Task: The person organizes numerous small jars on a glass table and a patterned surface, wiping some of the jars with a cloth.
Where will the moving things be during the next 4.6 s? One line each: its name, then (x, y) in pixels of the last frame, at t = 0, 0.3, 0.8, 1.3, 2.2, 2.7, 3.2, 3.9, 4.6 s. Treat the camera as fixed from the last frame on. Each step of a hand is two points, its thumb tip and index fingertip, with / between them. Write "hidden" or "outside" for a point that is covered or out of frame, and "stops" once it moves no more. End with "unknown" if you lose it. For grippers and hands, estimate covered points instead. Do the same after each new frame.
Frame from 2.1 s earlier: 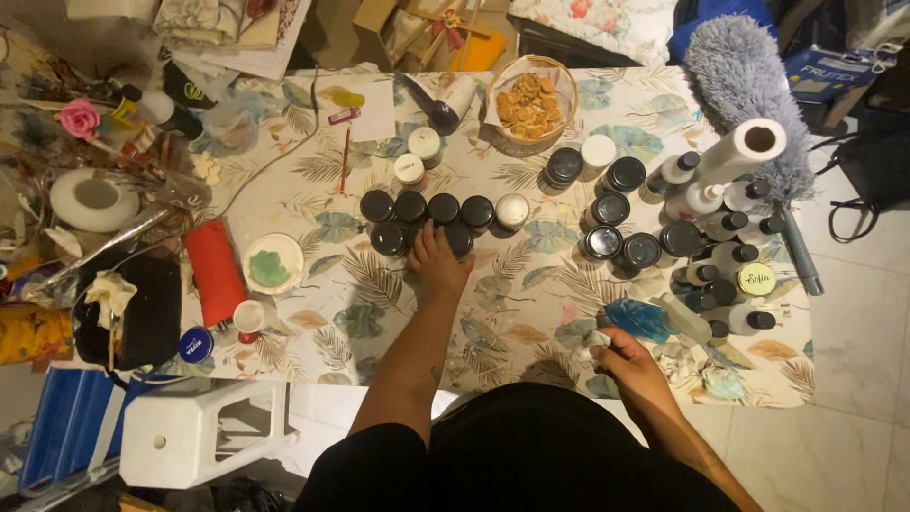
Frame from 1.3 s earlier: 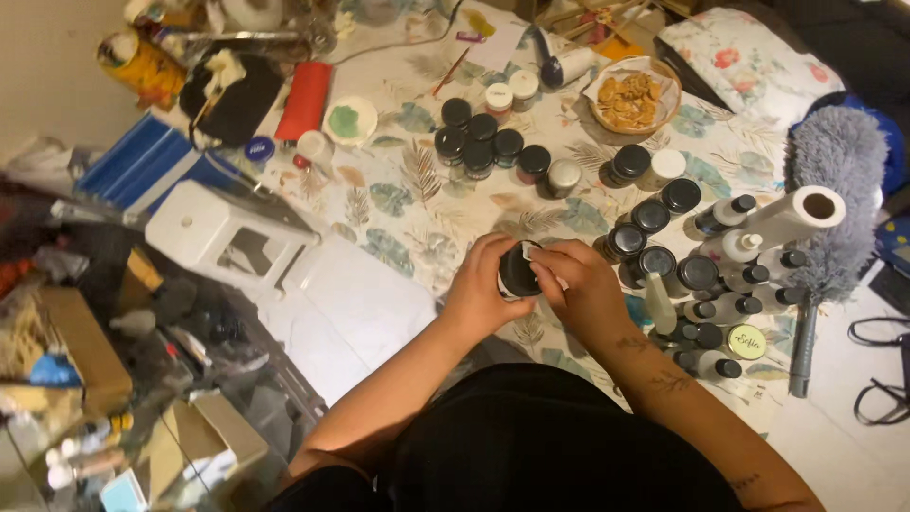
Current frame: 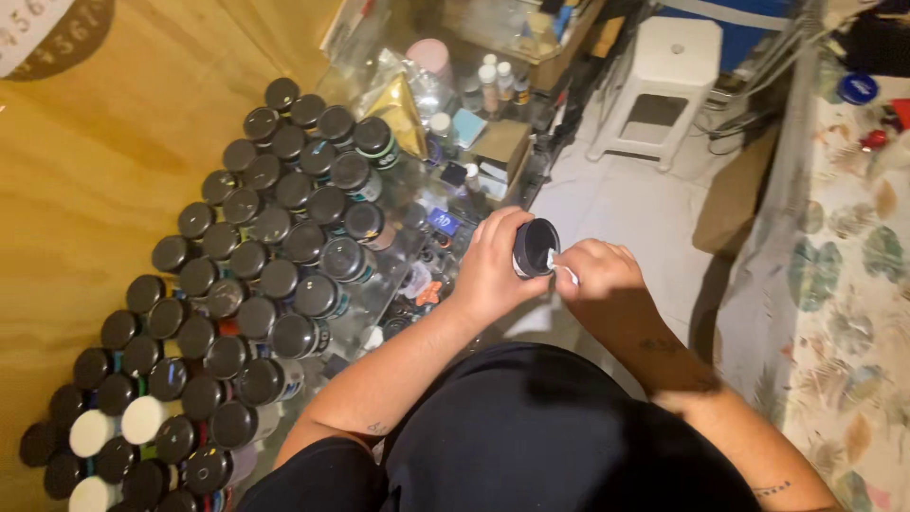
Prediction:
black-lidded paint jar: (535, 247) (456, 226) (393, 186) (392, 193) (385, 180) stops
small white wiping cloth: (557, 265) (490, 240) (524, 244) (542, 236) (830, 355) outside outside outside outside
left hand: (546, 275)/(531, 219) (478, 253)/(452, 200) (389, 210)/(409, 161) (390, 209)/(400, 171) (732, 293)/(698, 294) outside outside outside outside
right hand: (562, 264)/(560, 270) (498, 238)/(491, 236) (529, 239)/(524, 239) (547, 231)/(543, 230) (848, 356)/(849, 328) outside outside outside outside

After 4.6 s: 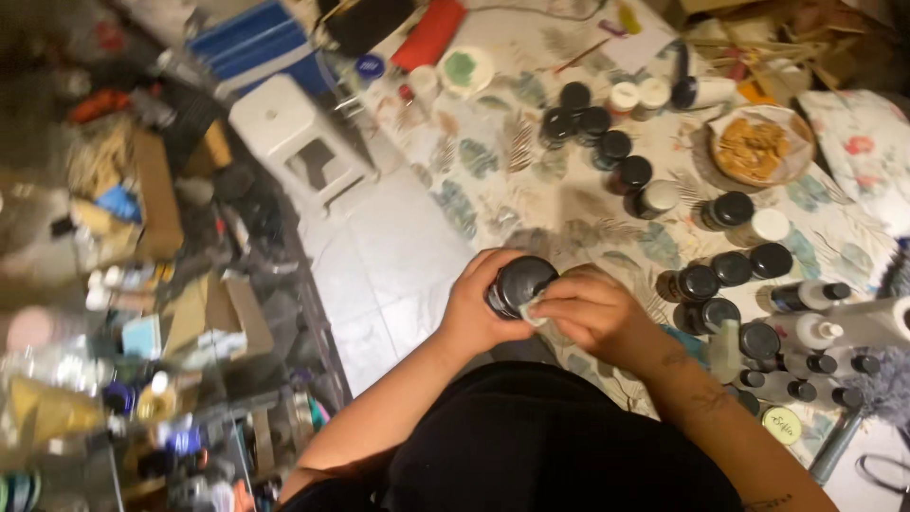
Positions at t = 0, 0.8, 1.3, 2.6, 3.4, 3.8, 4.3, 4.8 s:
black-lidded paint jar: (522, 286) (228, 470) outside (7, 481) (18, 494) stops
small white wiping cloth: (532, 310) (216, 470) (95, 505) (156, 467) (271, 368) (440, 310) (552, 277) (619, 238)
left hand: (543, 321)/(522, 255) (245, 494)/(179, 469) outside (40, 477)/(20, 460) (265, 397)/(248, 374) (449, 342)/(431, 293) (552, 265)/(554, 260) (556, 153)/(539, 141)
right hand: (543, 304)/(532, 306) (233, 466)/(214, 474) (108, 496)/(87, 509) (164, 464)/(150, 465) (302, 345)/(291, 333) (456, 295)/(465, 289) (562, 284)/(572, 258) (612, 239)/(621, 241)

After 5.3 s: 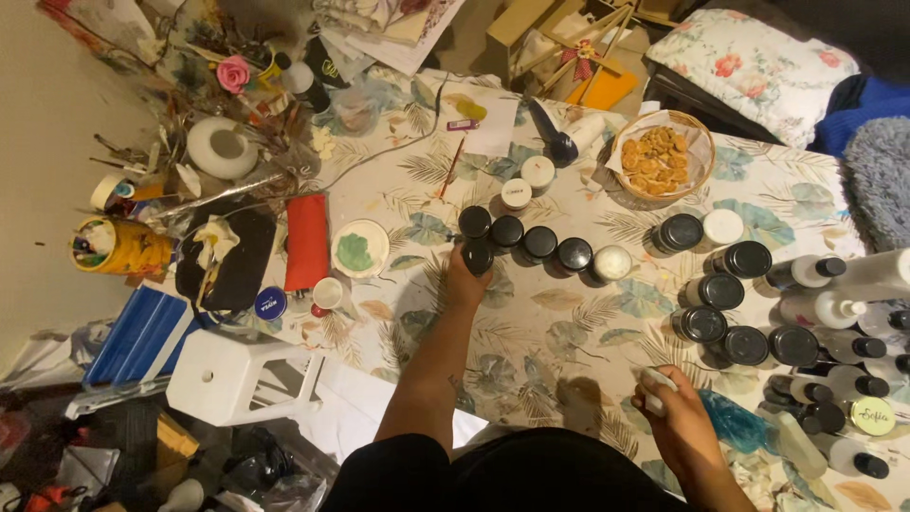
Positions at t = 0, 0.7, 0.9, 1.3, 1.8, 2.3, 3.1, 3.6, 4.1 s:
black-lidded jar of ochre paint: (478, 255) (528, 398) (565, 511) outside outside outside outside outside outside
small white wiping cloth: (653, 391) (587, 411) outside outside outside outside outside outside outside
left hand: (492, 266)/(465, 240) (561, 437)/(510, 381) outside/(551, 508) outside outside outside outside outside outside
right hand: (646, 380)/(649, 385) (586, 426)/(574, 410) outside outside outside outside outside outside outside

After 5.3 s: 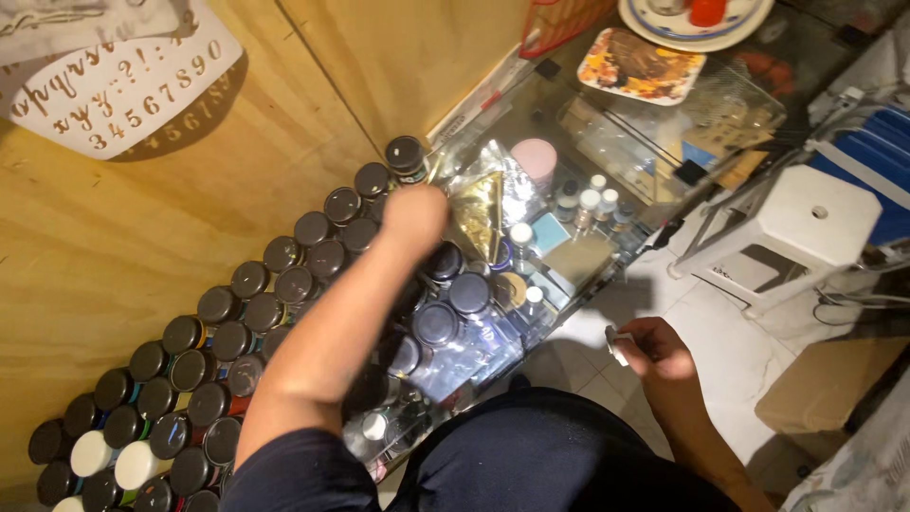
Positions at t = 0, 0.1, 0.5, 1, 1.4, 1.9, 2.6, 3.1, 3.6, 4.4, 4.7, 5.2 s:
black-lidded jar with pale label: outside outside outside outside outside outside outside outside outside (627, 508) (573, 436) (455, 186)
small white wiping cloth: (617, 343) (635, 360) outside outside outside outside outside outside outside outside (594, 450) (640, 279)
left hand: (432, 210)/(431, 217) (513, 272)/(508, 272) outside outside outside outside outside outside outside outside/(635, 468) (579, 475)/(591, 401) (469, 211)/(446, 156)
right hand: (618, 345)/(624, 332) (634, 352)/(639, 341) outside outside outside outside outside outside outside outside (595, 446)/(587, 437) (652, 278)/(649, 267)

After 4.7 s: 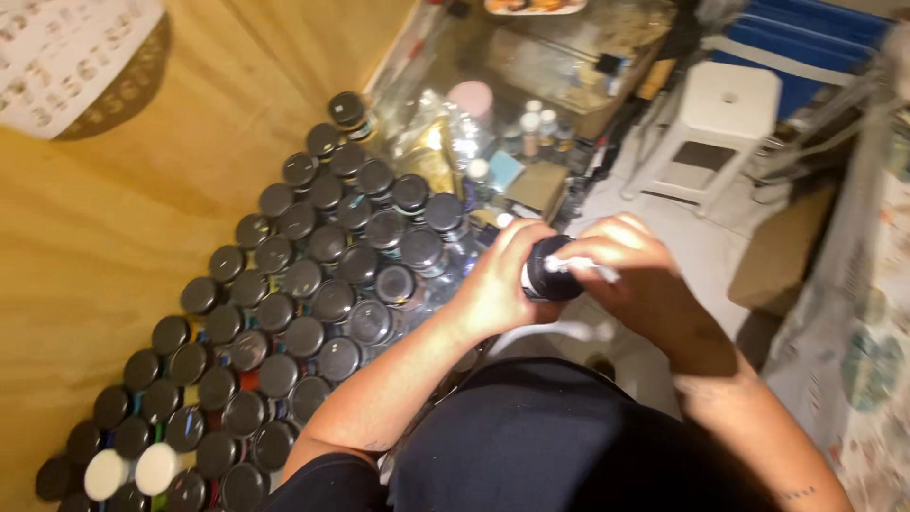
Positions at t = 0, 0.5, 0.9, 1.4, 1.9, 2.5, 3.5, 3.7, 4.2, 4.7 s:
black-lidded jar with pale label: (549, 269) (395, 117) (377, 142) (373, 136) (375, 129) stops
small white wiping cloth: (566, 265) (574, 148) (558, 115) (542, 123) (543, 148) (535, 281) outside outside outside outside
left hand: (563, 305)/(554, 233) (413, 136)/(379, 89) (394, 153)/(359, 129) (392, 142)/(353, 124) (424, 133)/(390, 124) (487, 296)/(482, 280) outside outside outside outside
right hand: (565, 260)/(558, 256) (583, 144)/(578, 134) (559, 108)/(554, 104) (548, 123)/(542, 120) (546, 148)/(538, 142) (537, 282)/(530, 266) outside outside outside outside

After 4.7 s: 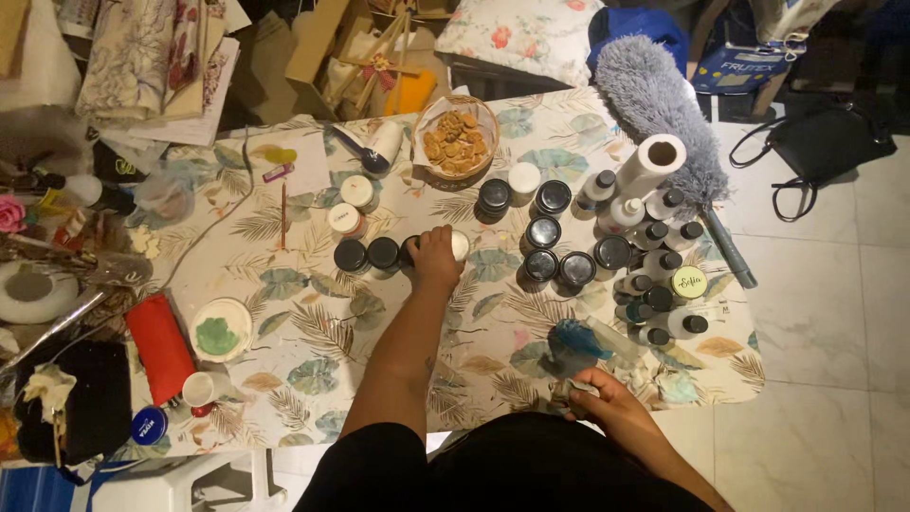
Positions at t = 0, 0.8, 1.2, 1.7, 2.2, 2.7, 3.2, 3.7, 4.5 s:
silver-lidded dark jar: (454, 247) (463, 375) outside outside outside outside outside outside (341, 390)
small white wiping cloth: (572, 393) (488, 341) outside outside outside outside outside outside (478, 392)
left hand: (462, 262)/(449, 229) (431, 387)/(455, 340) outside/(508, 473) outside outside outside outside outside (358, 400)/(320, 374)
right hand: (572, 391)/(574, 390) (479, 349)/(454, 334) outside outside outside outside outside outside (472, 395)/(472, 391)

